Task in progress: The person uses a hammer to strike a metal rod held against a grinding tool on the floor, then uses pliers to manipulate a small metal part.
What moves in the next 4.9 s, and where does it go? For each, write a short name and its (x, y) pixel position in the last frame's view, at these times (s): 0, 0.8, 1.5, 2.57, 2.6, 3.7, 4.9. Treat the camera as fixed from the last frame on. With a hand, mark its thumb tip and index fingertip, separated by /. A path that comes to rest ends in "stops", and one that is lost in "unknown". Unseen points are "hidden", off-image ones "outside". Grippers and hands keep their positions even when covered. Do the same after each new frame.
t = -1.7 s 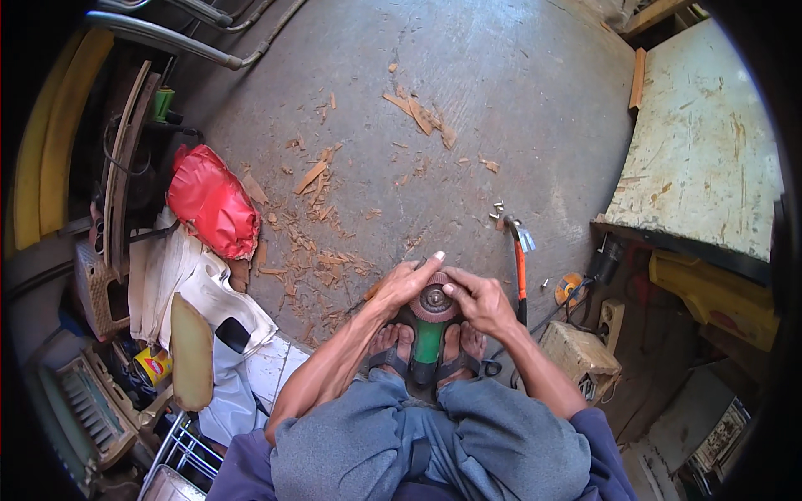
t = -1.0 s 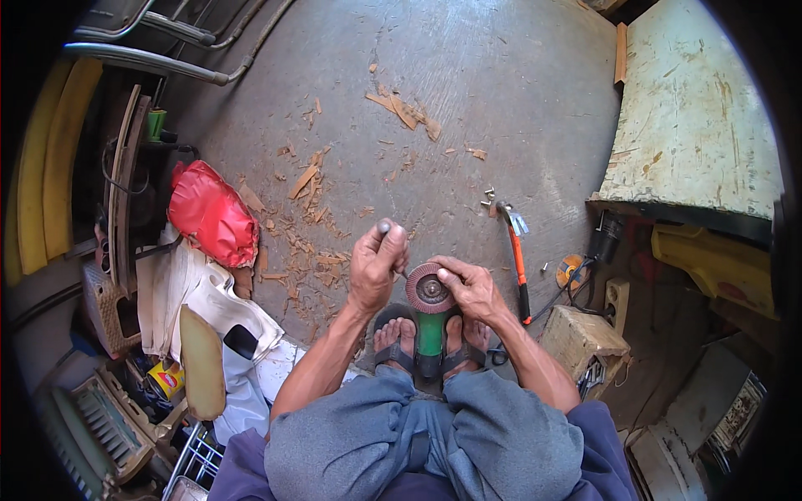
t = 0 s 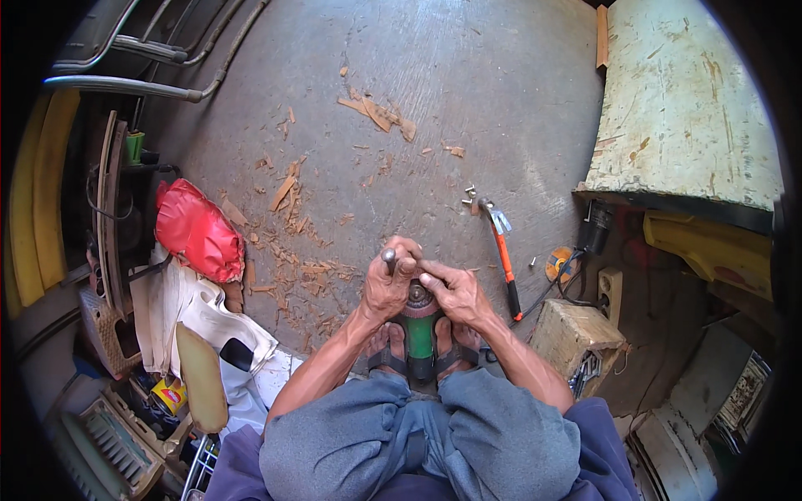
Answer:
orange-handled claw hammer: (501, 244) (501, 244) (501, 244) (501, 244) (501, 244) (509, 232) (519, 282)
metal rod punch: (390, 263) (381, 260) (402, 235) (400, 252) (401, 252) (427, 267) (437, 268)
left hand: (416, 260)/(414, 268) (396, 259)/(403, 264) (407, 241)/(409, 239) (402, 256)/(409, 255) (406, 259)/(412, 257) (434, 277)/(436, 267) (440, 273)/(438, 267)
right hand: (423, 277)/(418, 262) (422, 279)/(414, 264) (422, 279)/(417, 265) (423, 276)/(414, 260) (422, 277)/(414, 262) (499, 255)/(515, 232) (544, 302)/(549, 260)

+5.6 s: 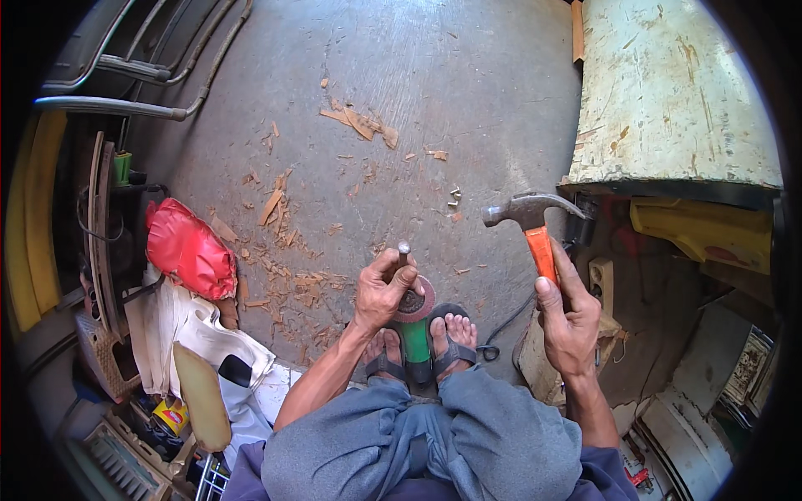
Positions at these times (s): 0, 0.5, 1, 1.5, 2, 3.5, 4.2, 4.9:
orange-handled claw hammer: (543, 254) (520, 252) (515, 255) (514, 259) (578, 265) (532, 263) (526, 280) (684, 252)
metal rod punch: (402, 261) (404, 264) (404, 267) (417, 268) (424, 271) (412, 265) (426, 270) (396, 263)
left hand: (414, 269)/(414, 268) (412, 272)/(415, 269) (411, 277)/(415, 273) (425, 277)/(426, 273) (428, 280)/(432, 274) (417, 274)/(422, 273) (431, 278)/(431, 274) (409, 272)/(413, 267)
right hand: (540, 282)/(549, 242) (523, 281)/(528, 236) (518, 284)/(524, 239) (519, 288)/(525, 241) (576, 299)/(589, 252) (529, 292)/(539, 251) (519, 302)/(530, 258) (665, 274)/(677, 234)

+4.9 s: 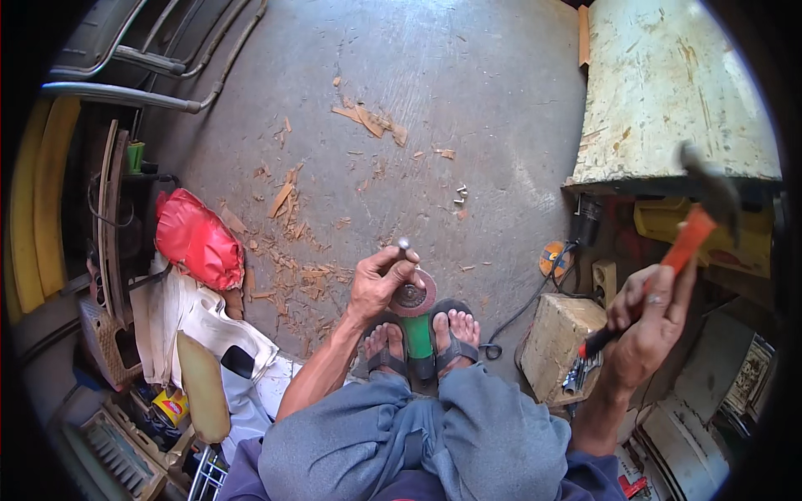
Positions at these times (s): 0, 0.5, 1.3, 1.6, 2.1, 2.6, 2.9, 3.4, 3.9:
orange-handled claw hammer: (684, 244) (566, 249) (518, 256) (510, 256) (484, 282) (536, 269) (488, 250) (488, 243) (488, 243)
metal rod punch: (402, 256) (415, 257) (417, 260) (416, 268) (420, 267) (359, 245) (386, 264) (386, 254) (382, 261)
left hand: (415, 265)/(418, 261) (422, 268)/(427, 262) (423, 271)/(428, 265) (424, 277)/(429, 270) (430, 275)/(431, 269) (376, 241)/(388, 253) (402, 262)/(395, 274) (397, 249)/(410, 270) (394, 251)/(397, 274)
right hand: (665, 267)/(678, 229) (557, 278)/(567, 246) (518, 285)/(525, 253) (506, 291)/(519, 250) (540, 296)/(551, 240) (515, 289)/(524, 276) (485, 265)/(497, 253) (422, 275)/(412, 256) (428, 276)/(421, 268)

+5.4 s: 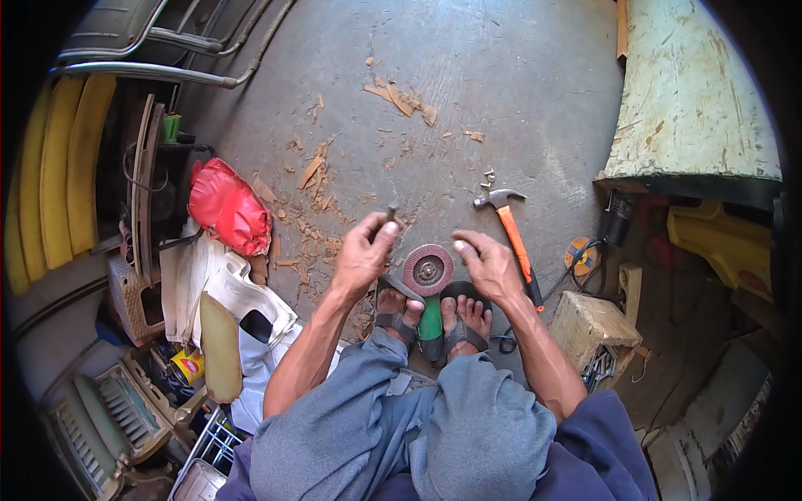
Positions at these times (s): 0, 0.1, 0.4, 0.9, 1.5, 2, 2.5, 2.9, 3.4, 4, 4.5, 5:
orange-handled claw hammer: (513, 234) (513, 234) (512, 231) (512, 227) (520, 227) (577, 166) (591, 50) (722, 115) (521, 115) (494, 90) (459, 200) (451, 243)
metal rod punch: (388, 222) (386, 225) (398, 258) (401, 255) (435, 244) (439, 234) (423, 243) (433, 237) (427, 244) (423, 247) (423, 246) (419, 260)
left hand: (398, 223)/(400, 227) (393, 219)/(399, 219) (411, 262)/(409, 257) (416, 263)/(413, 259) (441, 251)/(442, 238) (443, 251)/(443, 236) (429, 243)/(427, 228) (437, 249)/(433, 236) (435, 254)/(430, 241) (434, 254)/(428, 244) (432, 259)/(427, 245) (433, 266)/(428, 259)
right hand: (463, 245)/(460, 236) (487, 237)/(487, 225) (515, 244)/(534, 214) (515, 244)/(520, 225) (522, 255)/(528, 218) (575, 240)/(578, 188) (583, 164)/(571, 160) (613, 153)/(583, 93) (522, 184)/(519, 148) (494, 150)/(486, 146) (478, 216)/(482, 194) (463, 232)/(465, 214)

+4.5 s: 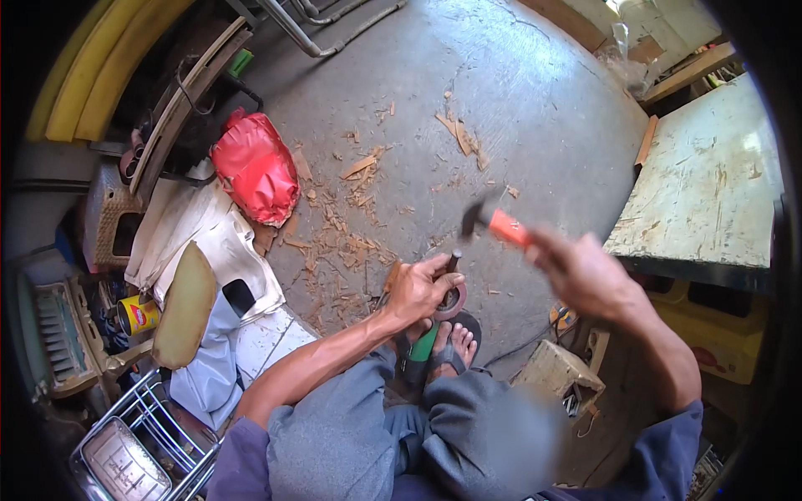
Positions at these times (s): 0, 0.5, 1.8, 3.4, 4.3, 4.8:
orange-handled claw hammer: (515, 233) (499, 264) (547, 243) (539, 269) stops
metal rod punch: (451, 266) (447, 276) (415, 252) (408, 241) stops
green angle grinder: (424, 342) (424, 342) (424, 342) (450, 292) (448, 299) (440, 302)
reddish-brown flap disc: (447, 298) (447, 298) (447, 298) (484, 242) (506, 269) (488, 260)
small metal lock nut: (449, 297) (449, 297) (449, 297) hidden hidden (496, 264)
left hand: (454, 279)/(450, 267) (455, 285)/(450, 279) (419, 247)/(418, 247) (477, 269)/(455, 237) (473, 286)/(457, 255) (463, 285)/(455, 254)
right hand: (536, 247)/(534, 234) (523, 255)/(522, 244) (536, 266)/(551, 243) (495, 216)/(501, 210) (547, 250)/(537, 222) (513, 271)/(533, 242)

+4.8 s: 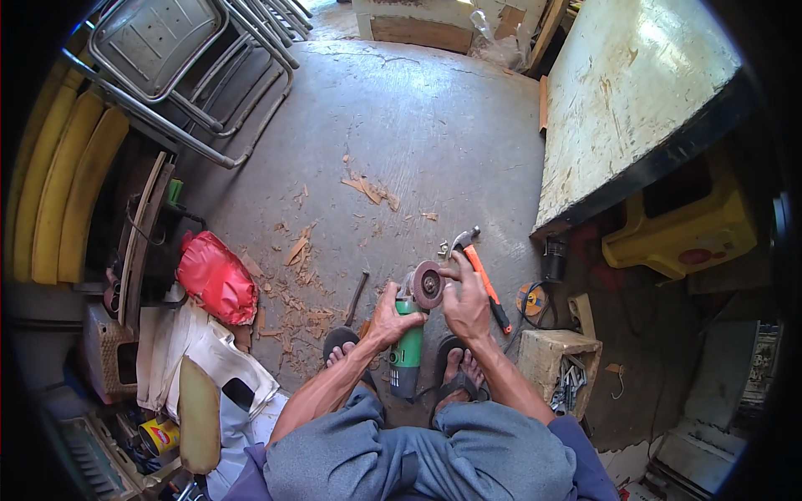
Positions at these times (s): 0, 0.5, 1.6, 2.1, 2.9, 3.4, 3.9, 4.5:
reddish-brown flap disc: (427, 284) (426, 285) (430, 284) (425, 285) (437, 287) (490, 256) stops
orange and grey cutting disc: (531, 299) (531, 299) (531, 299) (531, 299) (531, 299) (518, 294) (504, 289) (425, 286)
right hand: (454, 283)/(459, 250) (449, 290)/(453, 250) (444, 293)/(450, 257) (427, 299)/(438, 263) (417, 306)/(442, 261) (527, 289)/(531, 275) (504, 284)/(507, 262) (441, 318)/(428, 301)

